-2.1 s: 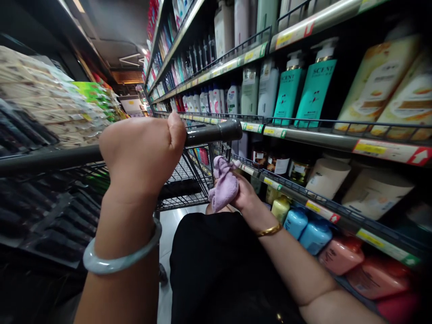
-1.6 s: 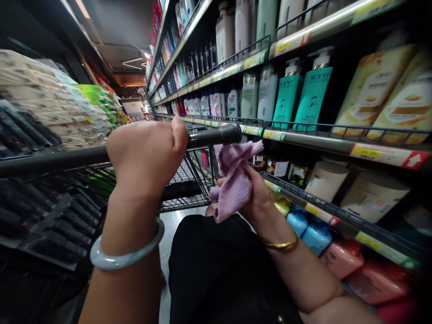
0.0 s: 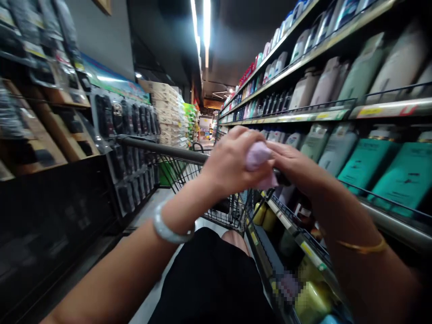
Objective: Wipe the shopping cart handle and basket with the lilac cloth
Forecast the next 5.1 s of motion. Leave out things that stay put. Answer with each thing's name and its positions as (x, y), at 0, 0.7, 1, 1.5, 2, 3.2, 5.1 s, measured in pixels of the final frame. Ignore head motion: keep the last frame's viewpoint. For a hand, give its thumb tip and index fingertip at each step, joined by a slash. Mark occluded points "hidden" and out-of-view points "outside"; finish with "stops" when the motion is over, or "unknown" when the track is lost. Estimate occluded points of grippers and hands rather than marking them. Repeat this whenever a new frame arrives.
lilac cloth: (259, 160) (246, 168) (219, 156) (192, 149) (178, 147) (180, 146) hidden
dark wire shopping cart: (215, 193) (220, 201) (220, 196) (216, 191) (217, 191) (215, 192) (222, 193)
left hand: (267, 161)/(262, 142) (259, 174)/(248, 155) (233, 156)/(223, 141) (208, 152)/(195, 138) (193, 150)/(177, 136) (187, 145)/(176, 135) unknown
right hand: (267, 142)/(259, 150) (282, 151)/(266, 166) (278, 159)/(266, 172) (283, 160)/(268, 171) (283, 162)/(270, 171) (259, 163)/(263, 171) (234, 161)/(248, 175)

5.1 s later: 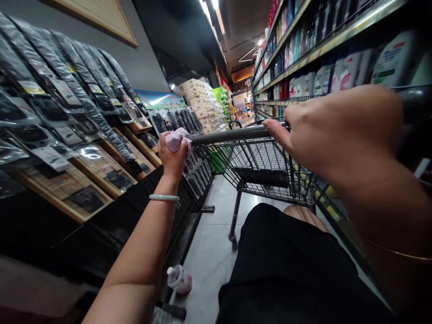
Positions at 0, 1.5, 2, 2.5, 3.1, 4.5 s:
lilac cloth: hidden (253, 120) (230, 114) (205, 124) (220, 119) (205, 121)
dark wire shopping cart: (263, 164) (257, 157) (258, 159) (246, 157) (255, 165) (257, 157)
right hand: (269, 121)/(296, 133) (268, 122)/(292, 126) (270, 122)/(295, 125) (264, 119)/(287, 126) (232, 137)/(249, 132) (262, 121)/(260, 127)

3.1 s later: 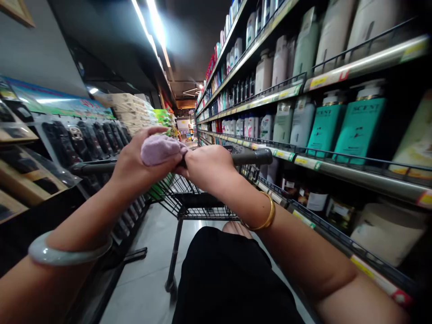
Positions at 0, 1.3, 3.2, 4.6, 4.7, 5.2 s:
lilac cloth: (162, 149) (145, 147) (135, 169) (207, 181) (211, 181) (136, 188)
dark wire shopping cart: (196, 192) (197, 183) (196, 187) (203, 183) (201, 185) (197, 184)
left hand: (179, 156)/(168, 135) (160, 149)/(140, 147) (151, 171)/(124, 157) unknown
right hand: (174, 167)/(190, 162) (200, 154)/(199, 158) (200, 161)/(206, 155) (200, 158)/(203, 152) (200, 158)/(204, 153) (202, 159)/(207, 155)

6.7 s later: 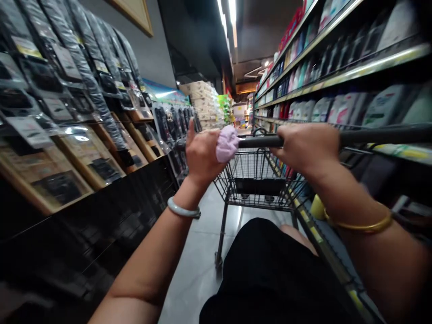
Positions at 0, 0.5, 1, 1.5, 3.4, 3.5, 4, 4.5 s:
lilac cloth: (227, 144) (244, 120) (247, 130) (267, 131) (242, 130) (269, 134) (271, 131) (253, 139)
dark wire shopping cart: (257, 171) (257, 169) (266, 170) (274, 171) (254, 172) stops
left hand: (232, 144)/(222, 134) (258, 128)/(240, 127) (260, 134)/(243, 123) (278, 144)/(266, 106) (234, 128)/(227, 146) (235, 126)/(223, 146) (233, 124)/(222, 147) (231, 127)/(221, 146)
right hand: (272, 143)/(284, 140) (274, 140)/(279, 135) (276, 141)/(282, 137) (274, 152)/(278, 108) (242, 125)/(246, 121) (253, 119)/(260, 123) (257, 154)/(261, 125) (259, 143)/(251, 129)

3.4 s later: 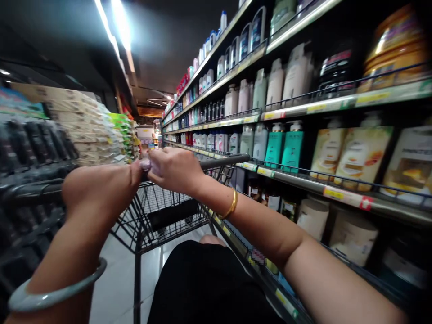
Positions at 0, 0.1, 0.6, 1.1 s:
lilac cloth: (151, 166) (178, 167) (178, 166) (164, 173)
right hand: (151, 162)/(155, 158) (161, 156)/(168, 158) (169, 186)/(169, 161) (170, 177)/(160, 165)

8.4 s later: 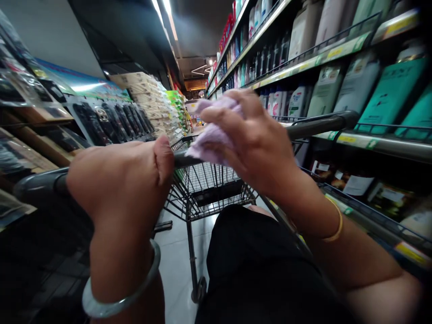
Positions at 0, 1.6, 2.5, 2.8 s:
lilac cloth: (215, 131) (251, 113) (208, 117) (213, 116)
dark wire shopping cart: (206, 183) (214, 169) (209, 148) (207, 146)
left hand: (161, 146)/(160, 169) (179, 131)/(171, 155) (203, 119)/(196, 129) (204, 122)/(195, 128)
right hand: (199, 144)/(195, 117) (243, 129)/(237, 113) (207, 117)/(206, 117) (210, 116)/(210, 118)

